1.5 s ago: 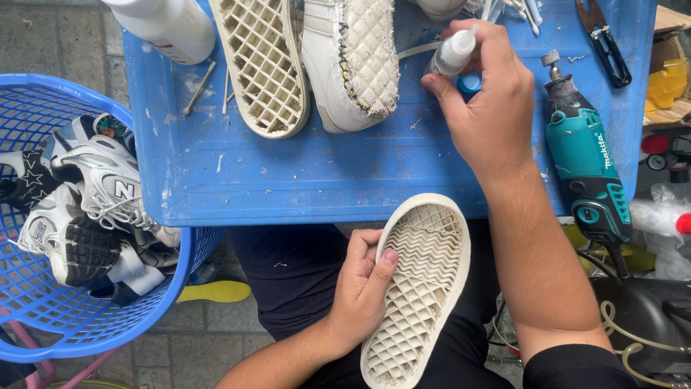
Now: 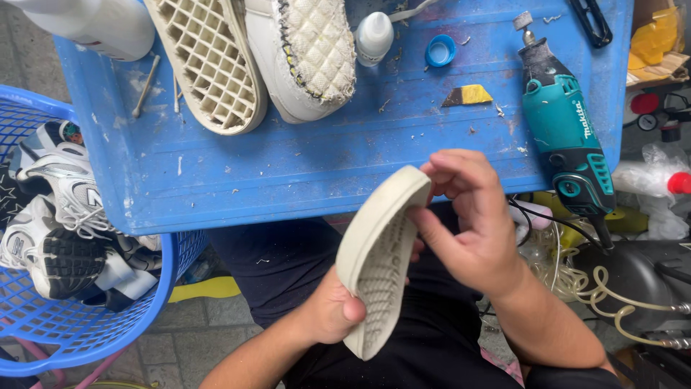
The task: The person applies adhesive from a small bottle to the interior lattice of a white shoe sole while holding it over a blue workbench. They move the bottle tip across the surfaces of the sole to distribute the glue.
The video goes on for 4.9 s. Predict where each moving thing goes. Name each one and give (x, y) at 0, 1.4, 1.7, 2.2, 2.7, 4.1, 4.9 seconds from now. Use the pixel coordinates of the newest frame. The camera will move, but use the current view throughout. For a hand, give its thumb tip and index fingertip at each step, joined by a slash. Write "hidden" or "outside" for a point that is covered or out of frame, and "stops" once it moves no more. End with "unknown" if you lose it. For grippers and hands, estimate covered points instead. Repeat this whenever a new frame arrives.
white rubber shoe sole: (380, 259) (323, 263) (392, 314) (376, 301) (351, 279) (342, 262) (346, 258)
small clear glue bottle: (374, 39) (374, 39) (374, 39) (374, 39) (374, 39) (435, 157) (437, 176)
left hand: (352, 309)/(404, 236) (303, 378)/(360, 228) (370, 262)/(437, 312) (357, 267)/(412, 306) (317, 267)/(384, 268) (322, 222)/(359, 194) (346, 243)/(361, 192)
right hand: (413, 214)/(434, 163) (389, 347)/(378, 331) (405, 311)/(388, 249) (452, 219)/(452, 185) (429, 139)/(447, 87) (443, 168)/(438, 132) (442, 184)/(438, 149)

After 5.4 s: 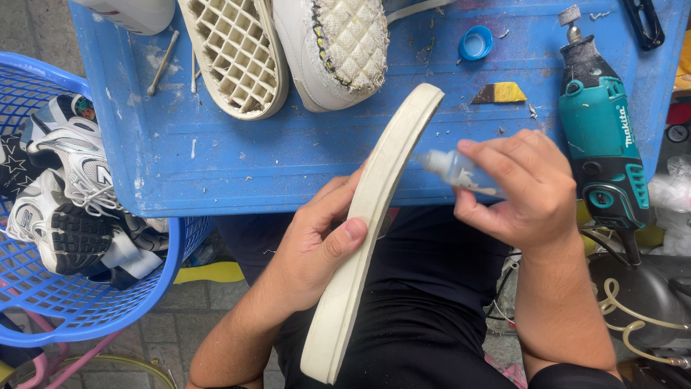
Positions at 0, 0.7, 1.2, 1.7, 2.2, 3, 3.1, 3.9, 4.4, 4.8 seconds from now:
white rubber shoe sole: (365, 229) (365, 213) (371, 205) (370, 177) (365, 176) (370, 155) (369, 153) (360, 143) (360, 139) (350, 134)
small clear glue bottle: (460, 171) (464, 164) (450, 195) (447, 192) (444, 179) (443, 202) (442, 203) (434, 222) (442, 214) (434, 230)
left hand: (363, 223)/(378, 163) (357, 221)/(376, 153) (357, 223)/(373, 145) (342, 215)/(382, 168) (333, 207)/(378, 163) (338, 214)/(377, 161) (336, 211)/(376, 165) (323, 207)/(368, 166) (321, 202)/(373, 167) (306, 193)/(373, 177)
right hand: (466, 179)/(469, 144) (469, 174)/(472, 135) (454, 196)/(455, 163) (452, 196)/(450, 164) (453, 187)/(455, 153) (453, 204)/(453, 171) (456, 203)/(452, 170) (446, 217)/(443, 188) (455, 211)/(452, 182) (453, 221)/(443, 191)

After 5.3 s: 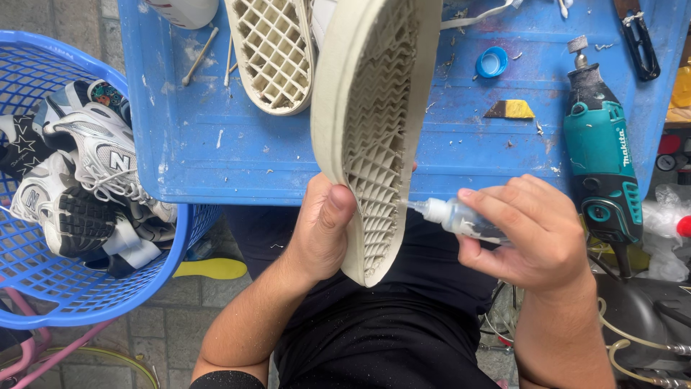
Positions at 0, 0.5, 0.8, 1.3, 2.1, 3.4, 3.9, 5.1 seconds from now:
white rubber shoe sole: (373, 132) (339, 130) (319, 128) (269, 175) (282, 262) (312, 260) (328, 261) (349, 255)
small clear glue bottle: (460, 218) (455, 227) (452, 222) (453, 219) (451, 198) (451, 188) (464, 184) (473, 187)
left hand: (336, 197)/(401, 165) (313, 217)/(373, 132) (308, 237)/(360, 142) (278, 275)/(342, 127) (308, 314)/(324, 155) (314, 263)/(305, 217) (317, 277)/(323, 228) (307, 275)/(358, 207)
right hand: (464, 223)/(463, 194) (463, 229)/(457, 198) (459, 227)/(456, 197) (456, 226)/(455, 196) (452, 211)/(452, 179) (454, 200)/(457, 166) (467, 193)/(469, 162) (475, 195)/(481, 165)

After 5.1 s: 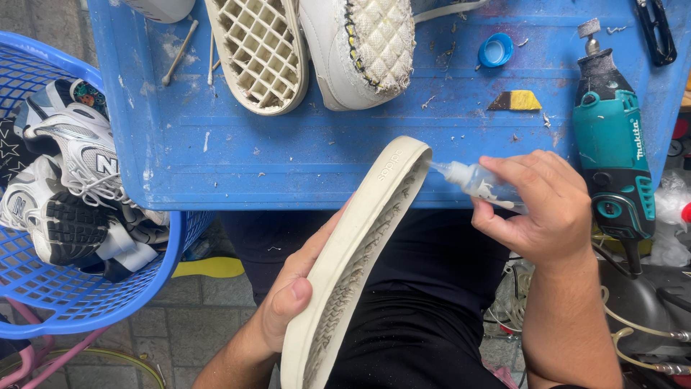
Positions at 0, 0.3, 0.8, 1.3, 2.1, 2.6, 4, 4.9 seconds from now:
white rubber shoe sole: (351, 259) (361, 253) (363, 247) (367, 239) (371, 241) (374, 235) (394, 210) (401, 199)
small clear glue bottle: (479, 183) (477, 192) (474, 193) (477, 190) (463, 214) (465, 208) (489, 212) (478, 228)
left hand: (307, 285)/(359, 206) (322, 279)/(365, 198) (321, 279)/(362, 203) (323, 278)/(362, 204) (329, 283)/(360, 210) (333, 282)/(360, 209) (359, 253)/(377, 181) (361, 232)/(380, 173)
right hand: (482, 191)/(488, 160) (480, 200)/(484, 169) (479, 203)/(482, 170) (477, 199)/(482, 168) (463, 219)/(468, 190) (463, 214)/(472, 185) (489, 215)/(497, 183) (480, 226)/(485, 197)

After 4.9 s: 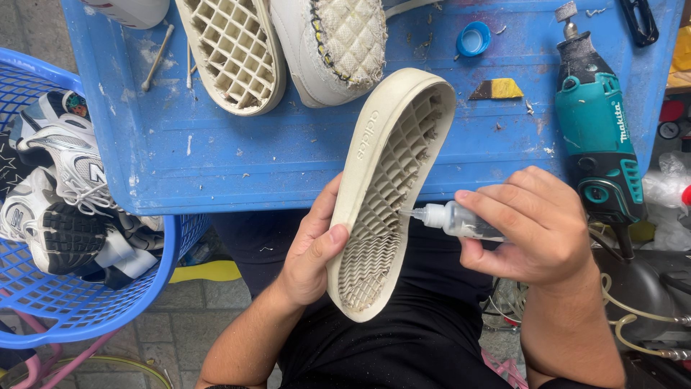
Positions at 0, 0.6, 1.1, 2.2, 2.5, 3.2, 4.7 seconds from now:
white rubber shoe sole: (384, 194) (378, 193) (374, 182) (352, 159) (343, 154) (304, 143) (270, 277)
small clear glue bottle: (462, 220) (462, 224) (458, 230) (452, 224) (450, 225) (444, 220) (448, 193)
left hand: (344, 229)/(364, 169) (329, 218)/(359, 162) (322, 209)/(353, 154) (322, 226)/(318, 149) (318, 229)/(311, 149) (302, 253)/(270, 163) (332, 255)/(310, 214)
right hand: (465, 219)/(467, 188) (470, 220)/(466, 191) (471, 228)/(462, 201) (463, 224)/(453, 196) (458, 226)/(448, 198) (454, 221)/(444, 195) (451, 206)/(453, 172)

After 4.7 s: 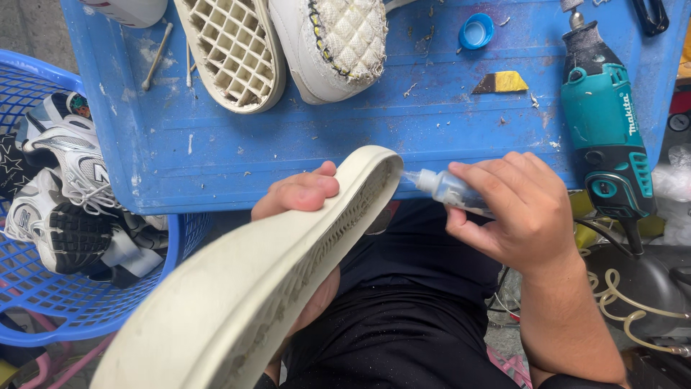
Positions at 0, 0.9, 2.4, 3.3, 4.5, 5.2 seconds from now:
white rubber shoe sole: (270, 276) (315, 271) (337, 255) (338, 233) (311, 208) (144, 173)
small clear glue bottle: (451, 189) (445, 188) (461, 179) (459, 180) (496, 121) (498, 120)
left hand: (332, 253)/(310, 211) (249, 317)/(308, 271) (343, 301)/(287, 320) (337, 279)/(286, 289) (290, 290)/(216, 238) (12, 151)/(54, 88)
right hand: (454, 202)/(456, 168) (448, 202)/(448, 169) (462, 190)/(464, 158) (461, 192)/(468, 159) (467, 136)/(514, 104) (469, 133)/(518, 99)

